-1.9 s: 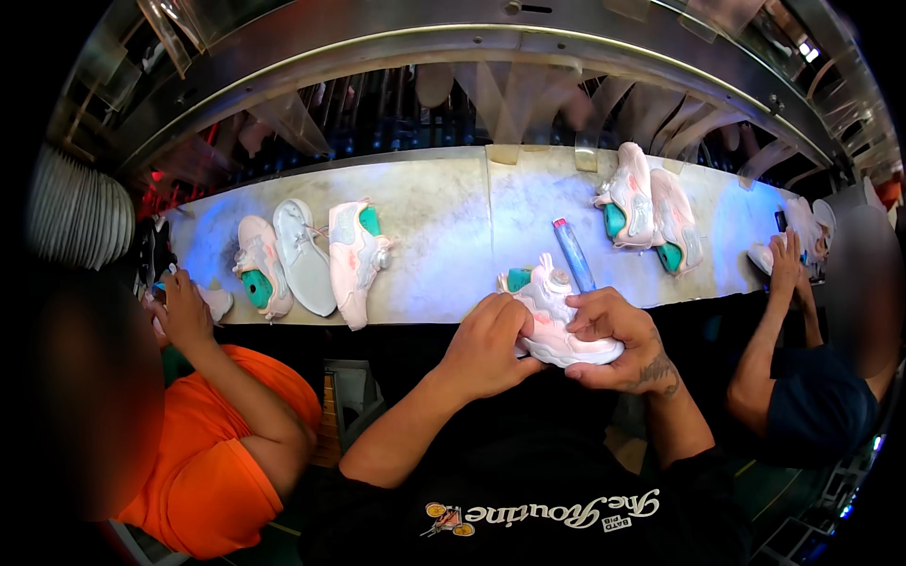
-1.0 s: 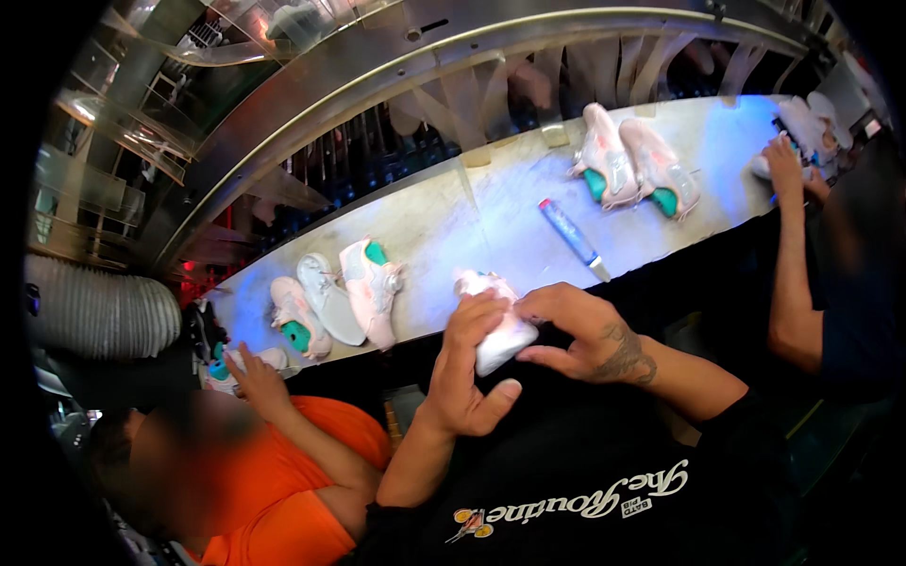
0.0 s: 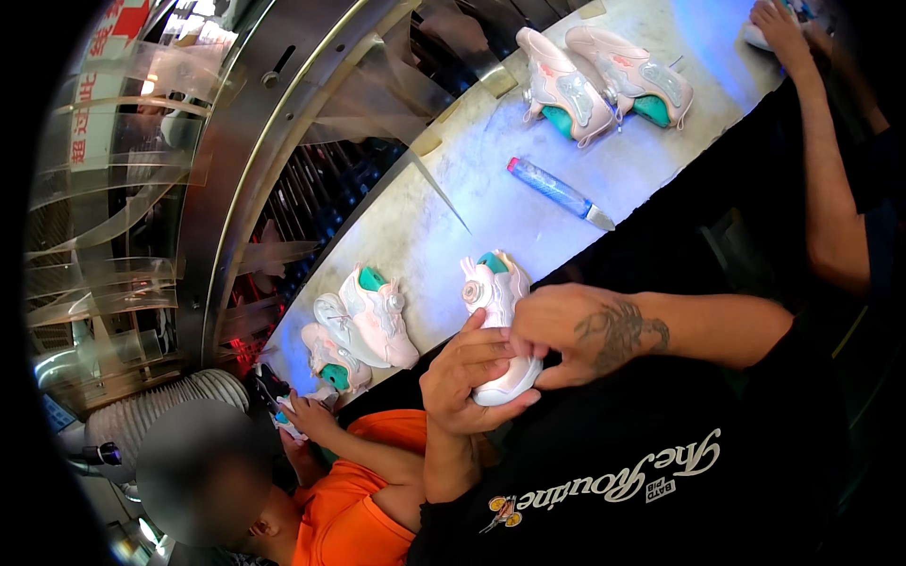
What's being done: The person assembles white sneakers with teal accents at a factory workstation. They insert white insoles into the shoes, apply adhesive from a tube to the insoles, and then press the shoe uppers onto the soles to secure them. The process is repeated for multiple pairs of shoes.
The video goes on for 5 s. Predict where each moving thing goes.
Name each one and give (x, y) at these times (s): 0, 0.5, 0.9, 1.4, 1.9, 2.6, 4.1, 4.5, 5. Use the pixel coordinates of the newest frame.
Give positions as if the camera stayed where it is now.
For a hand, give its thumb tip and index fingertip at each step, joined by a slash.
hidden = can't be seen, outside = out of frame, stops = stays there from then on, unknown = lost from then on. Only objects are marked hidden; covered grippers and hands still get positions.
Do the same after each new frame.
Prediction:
white and pink sneaker with teal last: (500, 323) (477, 309) (477, 307) (464, 303) (454, 303) (442, 291) (496, 263) (486, 273) (477, 298)
left hand: (542, 393)/(502, 364) (477, 358)/(462, 338) (503, 358)/(467, 337) (494, 343)/(446, 332) (470, 344)/(418, 320) (451, 327)/(412, 298) (512, 327)/(482, 304) (507, 345)/(494, 296) (501, 339)/(478, 301)
right hand: (536, 381)/(532, 354) (503, 372)/(491, 348) (506, 364)/(504, 341) (488, 358)/(489, 316) (480, 350)/(478, 316) (463, 326)/(470, 298) (445, 208)/(449, 220) (429, 247)/(441, 242) (423, 273)/(434, 261)

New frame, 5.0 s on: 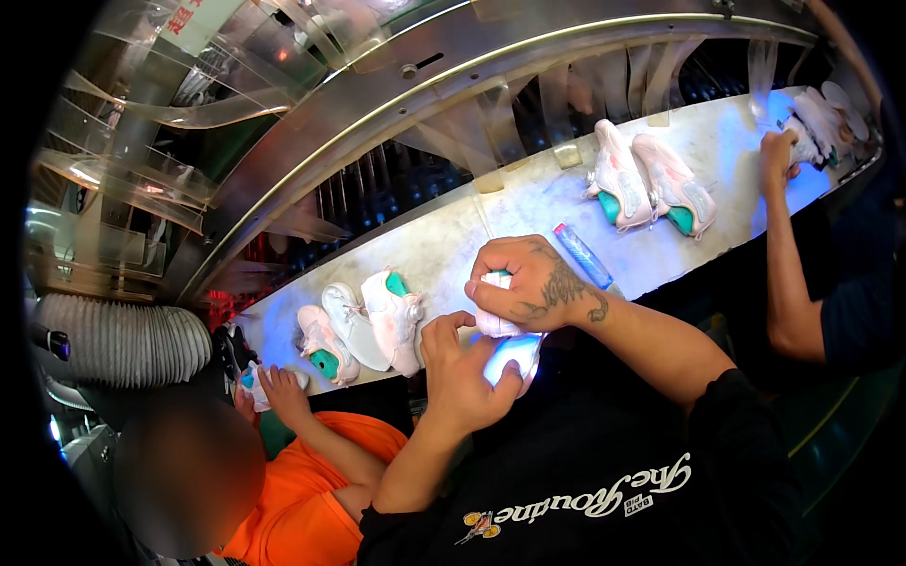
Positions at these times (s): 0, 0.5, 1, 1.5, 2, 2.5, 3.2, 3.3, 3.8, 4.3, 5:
white and pink sneaker with teal last: (507, 328) (503, 325) (508, 303) (516, 291) (527, 306) (538, 332) (538, 340) (536, 344) (488, 339) (485, 344) (490, 347)
left hand: (512, 370)/(502, 332) (507, 367)/(504, 334) (531, 364)/(499, 323) (545, 354)/(514, 301) (557, 354)/(511, 328) (559, 379)/(521, 319) (555, 378)/(532, 315) (549, 371)/(529, 316) (506, 386)/(465, 322) (520, 408)/(471, 334) (525, 407)/(480, 335)
right hand: (474, 293)/(481, 286) (472, 294)/(478, 287) (483, 260)/(478, 236) (533, 339)/(521, 301) (553, 341)/(552, 319) (562, 367)/(578, 358) (535, 371)/(520, 289) (527, 365)/(514, 286) (512, 370)/(497, 354) (515, 382)/(503, 355) (513, 390)/(509, 368)

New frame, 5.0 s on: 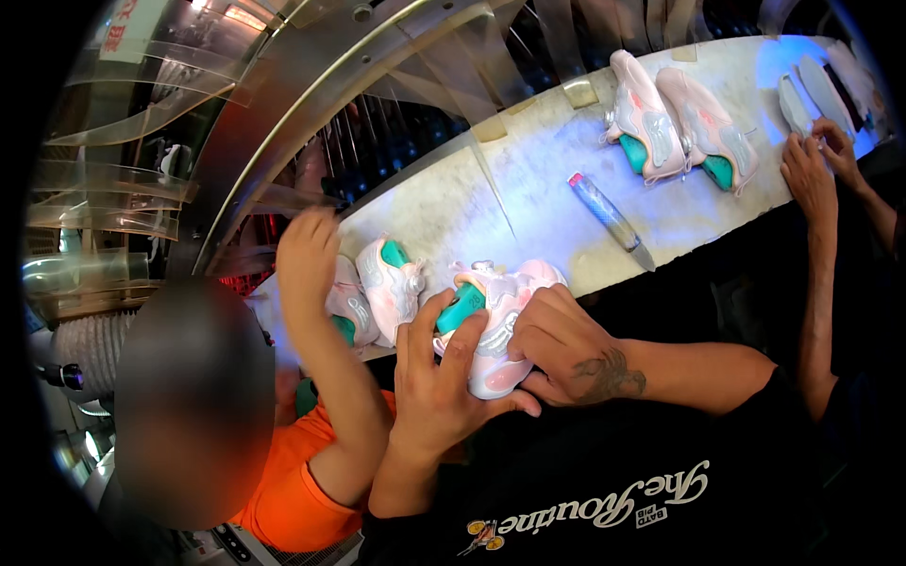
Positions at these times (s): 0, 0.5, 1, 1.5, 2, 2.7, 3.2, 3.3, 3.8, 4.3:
white and pink sneaker with teal last: (495, 325) (483, 322) (480, 322) (476, 322) (481, 322) (573, 302) (509, 251) (510, 250) (510, 261) (508, 259)
blue hand tool with pink end: (610, 221) (610, 221) (610, 221) (610, 221) (610, 221) (599, 210) (585, 219) (578, 218) (576, 250) (534, 266)
left hand: (537, 394)/(481, 315) (506, 377)/(465, 316) (500, 358)/(462, 312) (486, 360)/(450, 315) (498, 361)/(469, 318) (564, 315)/(532, 240) (522, 288)/(498, 216) (531, 291)/(498, 215) (540, 300)/(503, 232) (520, 291)/(500, 237)
right hand: (524, 372)/(518, 351) (521, 347)/(515, 313) (511, 343)/(517, 328) (512, 354)/(487, 277) (503, 353)/(496, 277) (581, 231)/(582, 211) (579, 169)/(585, 177) (574, 166)/(580, 180) (575, 195)/(587, 225) (518, 295)/(519, 217)

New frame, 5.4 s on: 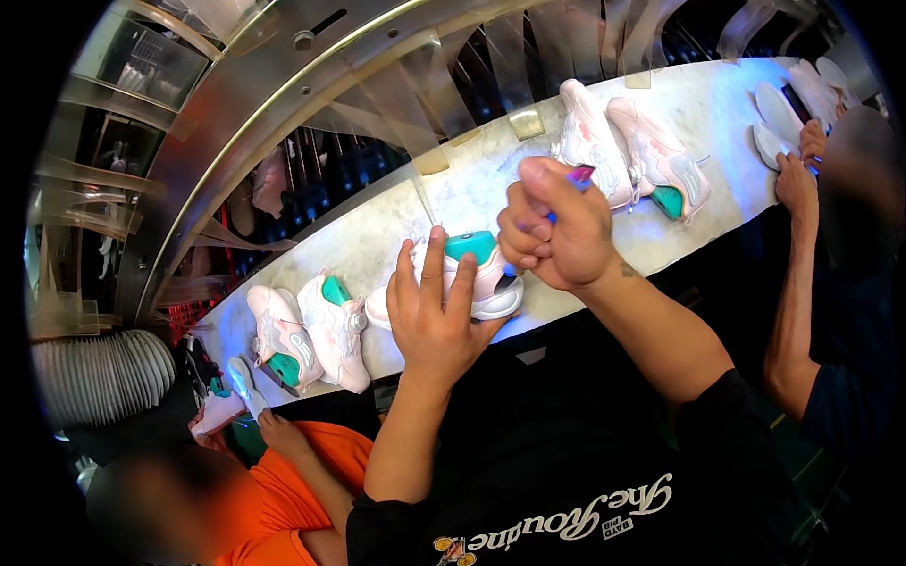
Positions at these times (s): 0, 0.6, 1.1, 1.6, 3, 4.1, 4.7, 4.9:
white and pink sneaker with teal last: (453, 280) (455, 282) (455, 283) (456, 295) (457, 269) (405, 330) (404, 369) (406, 369)
blue hand tool with pink end: (545, 226) (532, 214) (542, 274) (572, 234) (560, 236) stops
left hand: (506, 303)/(470, 258) (521, 310)/(475, 263) (512, 301)/(476, 262) (503, 313)/(475, 280) (507, 300)/(474, 256) (377, 372)/(378, 268) (386, 366)/(378, 331) (382, 364)/(379, 332)
right hand: (531, 159)/(548, 207) (506, 156)/(527, 203) (518, 216)/(534, 256) (551, 175)/(577, 208) (472, 307)/(487, 222) (418, 355)/(401, 252) (428, 401)/(401, 302) (429, 407)/(401, 302)

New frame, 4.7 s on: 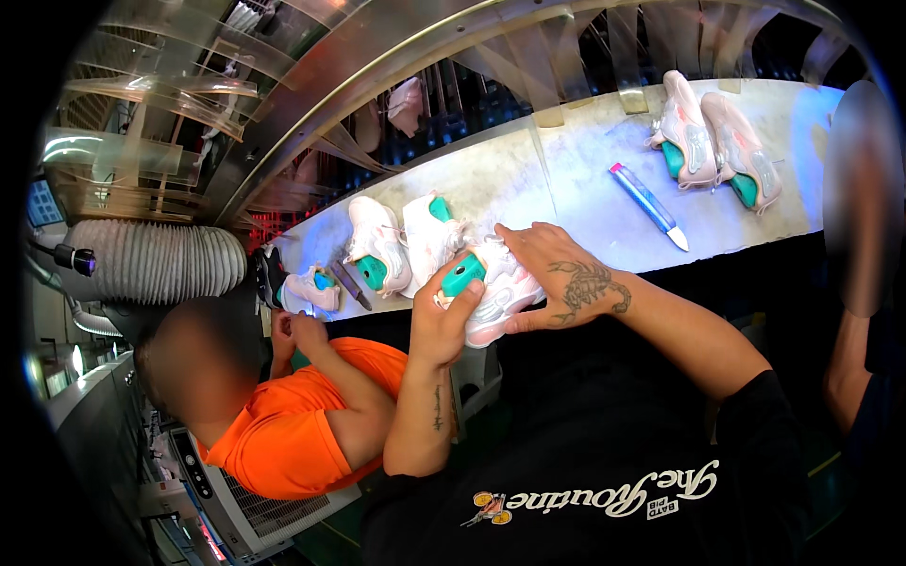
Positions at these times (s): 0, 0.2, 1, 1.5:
white and pink sneaker with teal last: (491, 290) (493, 290) (529, 215) (560, 229)
left hand: (476, 282)/(473, 254) (473, 279)/(474, 254) (514, 248)/(487, 221) (524, 252)/(525, 220)
right hand: (507, 322)/(503, 228) (505, 330)/(503, 229) (649, 225)/(648, 192) (556, 279)/(586, 214)

